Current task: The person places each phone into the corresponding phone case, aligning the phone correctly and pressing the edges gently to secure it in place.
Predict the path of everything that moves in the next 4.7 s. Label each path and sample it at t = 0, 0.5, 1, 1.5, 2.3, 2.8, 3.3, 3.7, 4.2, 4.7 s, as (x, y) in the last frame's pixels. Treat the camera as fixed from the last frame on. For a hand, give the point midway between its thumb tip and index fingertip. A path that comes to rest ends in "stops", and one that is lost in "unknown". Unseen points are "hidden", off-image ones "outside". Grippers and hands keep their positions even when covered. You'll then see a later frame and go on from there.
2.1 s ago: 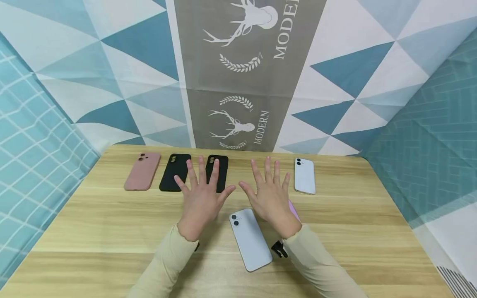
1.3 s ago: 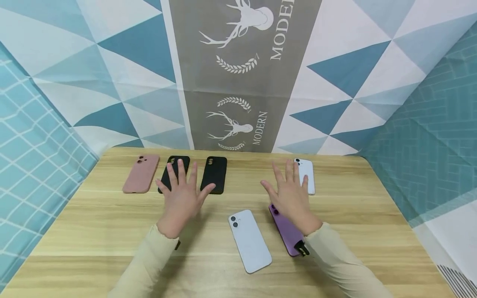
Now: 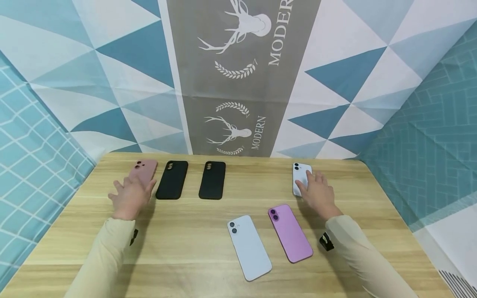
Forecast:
pink phone case: (142, 175) (141, 177) (142, 176) (141, 177) (139, 180) (139, 180) (160, 174) (181, 170) (198, 171) (205, 173)
white smartphone: (302, 178) (302, 179) (302, 178) (303, 179) (303, 178) (301, 178) (297, 176) (293, 176) (291, 177) (287, 177)
left hand: (137, 179) (132, 189) (133, 193) (127, 192) (116, 195) (118, 192) (139, 184) (161, 180) (178, 180) (185, 181)
right hand: (301, 176) (303, 184) (299, 188) (299, 185) (311, 181) (310, 179) (305, 178) (300, 177) (297, 178) (292, 178)

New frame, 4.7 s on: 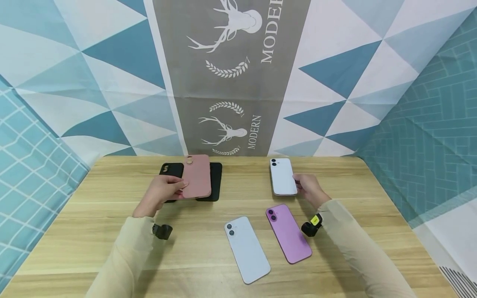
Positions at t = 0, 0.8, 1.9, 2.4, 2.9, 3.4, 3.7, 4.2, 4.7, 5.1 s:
pink phone case: (197, 176) (210, 175) (224, 176) (228, 176) (232, 177) (234, 178) (235, 178) (238, 178) (240, 178) (242, 178)
white smartphone: (283, 176) (278, 176) (272, 178) (267, 178) (264, 179) (261, 179) stops
left hand: (180, 184) (193, 183) (208, 183) (212, 184) (216, 185) (219, 185) (220, 185) (223, 185) (225, 185) (227, 185)
right hand: (289, 177) (284, 178) (277, 179) (273, 179) (269, 179) (266, 179) (264, 179) (260, 179) (256, 179) (255, 179)

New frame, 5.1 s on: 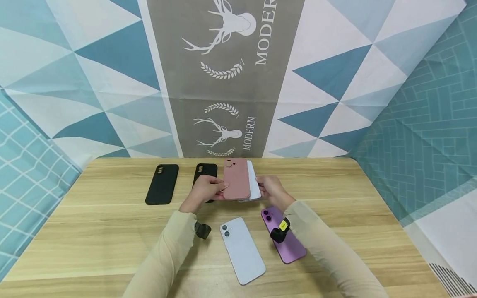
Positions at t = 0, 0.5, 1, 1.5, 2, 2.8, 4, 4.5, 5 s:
pink phone case: (237, 179) (239, 180) (241, 180) (241, 182) (242, 182) (242, 181) (242, 191) stops
white smartphone: (253, 180) (254, 181) (254, 182) (255, 183) (244, 181) (242, 181) (242, 191) stops
right hand: (250, 180) (250, 181) (249, 181) (249, 182) (248, 180) (244, 179) (240, 182) stops

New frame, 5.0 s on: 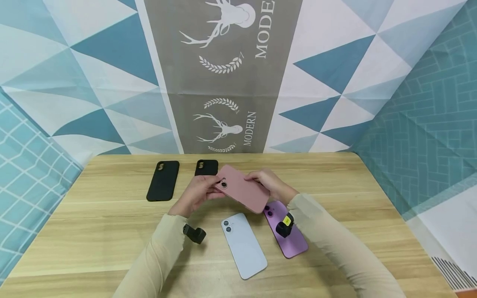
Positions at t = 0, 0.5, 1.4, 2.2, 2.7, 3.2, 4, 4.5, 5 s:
pink phone case: (242, 189) (240, 188) (229, 176) (228, 176) (228, 176) (225, 175) (227, 172) (226, 170) (222, 168)
white smartphone: (242, 189) (240, 188) (229, 176) (228, 176) (228, 176) (225, 175) (227, 172) (226, 170) (222, 168)
left hand: (218, 181) (216, 181) (203, 175) (201, 176) (200, 177) (198, 176) (200, 174) (203, 171) (216, 175)

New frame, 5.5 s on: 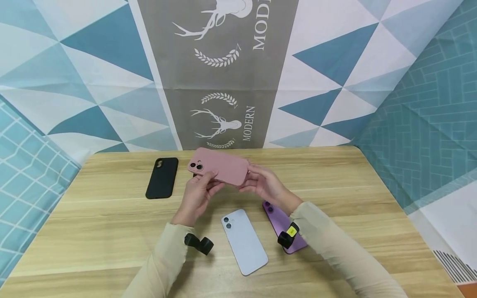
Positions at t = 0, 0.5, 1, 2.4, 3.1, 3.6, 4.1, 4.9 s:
pink phone case: (219, 166) (225, 173) (233, 184) (233, 180) (229, 171) (227, 171) (222, 165) (216, 166)
white smartphone: (219, 166) (225, 173) (233, 184) (233, 180) (229, 171) (227, 171) (222, 165) (216, 166)
left hand: (211, 173) (214, 179) (222, 187) (215, 181) (211, 184) (205, 181) (229, 176) (234, 174)

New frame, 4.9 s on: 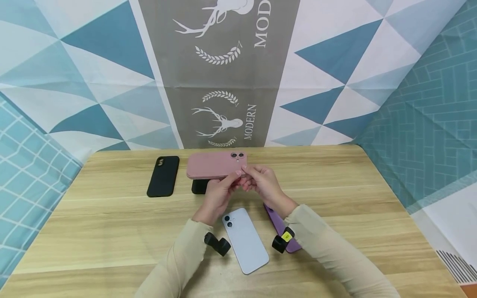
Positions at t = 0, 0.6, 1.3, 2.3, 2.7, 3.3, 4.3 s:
pink phone case: (217, 165) (218, 166) (226, 164) (235, 160) (242, 158) (245, 160) (246, 164)
white smartphone: (217, 165) (218, 166) (226, 164) (235, 160) (242, 158) (245, 160) (246, 164)
left hand: (235, 172) (234, 177) (227, 173) (225, 171) (217, 168) (223, 174) (217, 172)
right hand: (238, 171) (239, 173) (247, 167) (235, 170) (244, 168) (239, 167) (244, 174)

